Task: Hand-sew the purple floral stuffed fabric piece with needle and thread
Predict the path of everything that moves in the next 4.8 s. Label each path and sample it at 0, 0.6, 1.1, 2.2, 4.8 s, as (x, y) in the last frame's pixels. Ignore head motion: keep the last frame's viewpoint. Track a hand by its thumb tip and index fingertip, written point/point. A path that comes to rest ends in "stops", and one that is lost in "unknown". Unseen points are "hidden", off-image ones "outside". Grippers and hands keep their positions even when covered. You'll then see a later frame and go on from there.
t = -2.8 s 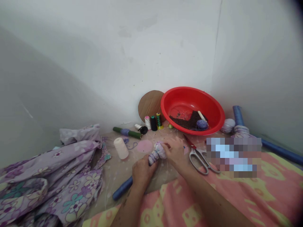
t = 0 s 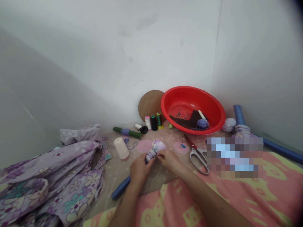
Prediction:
right hand: (159, 157)/(157, 159) (160, 161)/(157, 164) (158, 161)/(155, 164) (159, 160)/(159, 162) (146, 158)/(147, 158)

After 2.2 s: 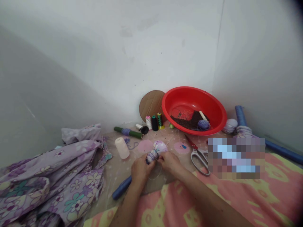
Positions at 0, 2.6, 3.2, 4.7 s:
sewing needle with white thread: (158, 158) hidden hidden (157, 151)
right hand: (160, 161)/(160, 162) (147, 158)/(148, 158) (150, 152)/(151, 154) (159, 152)/(156, 151)

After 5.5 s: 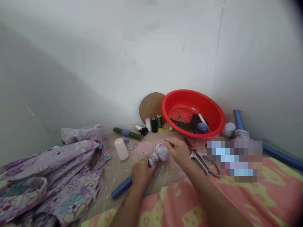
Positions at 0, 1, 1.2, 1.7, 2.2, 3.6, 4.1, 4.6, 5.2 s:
blue stick with purple floral stuffed fabric head: (153, 160) (153, 160) (152, 159) (148, 157) (147, 157) (148, 158) (149, 158) (150, 159) (151, 161)
sewing needle with white thread: (164, 141) (176, 134) (178, 134) (173, 139) (152, 157) (152, 159) (152, 160) (152, 159) (158, 151)
left hand: (156, 164)/(150, 160) (156, 164)/(150, 159) (154, 164)/(149, 158) (150, 161)/(144, 155) (149, 160)/(144, 155) (149, 161)/(145, 155) (150, 163)/(146, 156) (150, 164)/(148, 156) (152, 166)/(150, 157)
right hand: (167, 143)/(164, 140) (179, 136)/(177, 140) (180, 136)/(179, 140) (174, 140)/(172, 140) (155, 159)/(151, 158) (155, 162)/(152, 160) (154, 162)/(153, 163) (154, 162)/(152, 157) (156, 156)/(155, 156)

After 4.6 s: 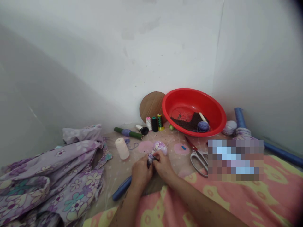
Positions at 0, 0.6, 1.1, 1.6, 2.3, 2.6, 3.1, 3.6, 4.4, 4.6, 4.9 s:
sewing needle with white thread: (153, 158) (159, 150) (164, 141) (187, 129) (168, 141) (186, 132) (156, 155) (157, 153) (163, 146) (164, 145) (166, 142)
left hand: (151, 163)/(149, 155) (153, 165)/(151, 156) (155, 165)/(151, 157) (156, 161)/(150, 157) stops
right hand: (155, 161)/(153, 156) (157, 155)/(156, 155) (166, 138)/(165, 141) (184, 133)/(182, 133) (169, 142)/(168, 143) (187, 136)/(186, 131) (158, 156)/(156, 157) (159, 154)/(156, 154) (165, 147)/(164, 149) (167, 145)/(165, 148) (169, 144)/(168, 146)

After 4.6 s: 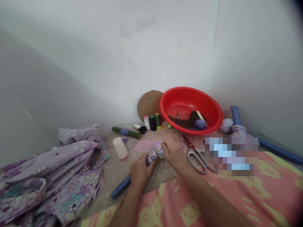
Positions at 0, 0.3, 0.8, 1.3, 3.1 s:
sewing needle with white thread: (161, 144) (164, 141) (164, 141) (163, 140) (167, 141)
left hand: (154, 161)/(148, 155) (154, 161)/(148, 155) (153, 160)/(147, 153) (152, 156)/(153, 161) outside

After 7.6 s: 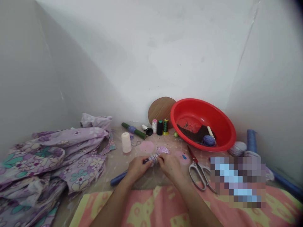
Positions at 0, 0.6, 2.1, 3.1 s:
sewing needle with white thread: (158, 156) hidden (189, 138) (187, 141)
right hand: (160, 158)/(159, 160) (154, 157)/(154, 158) (192, 138)/(191, 138) (187, 143)/(186, 141)

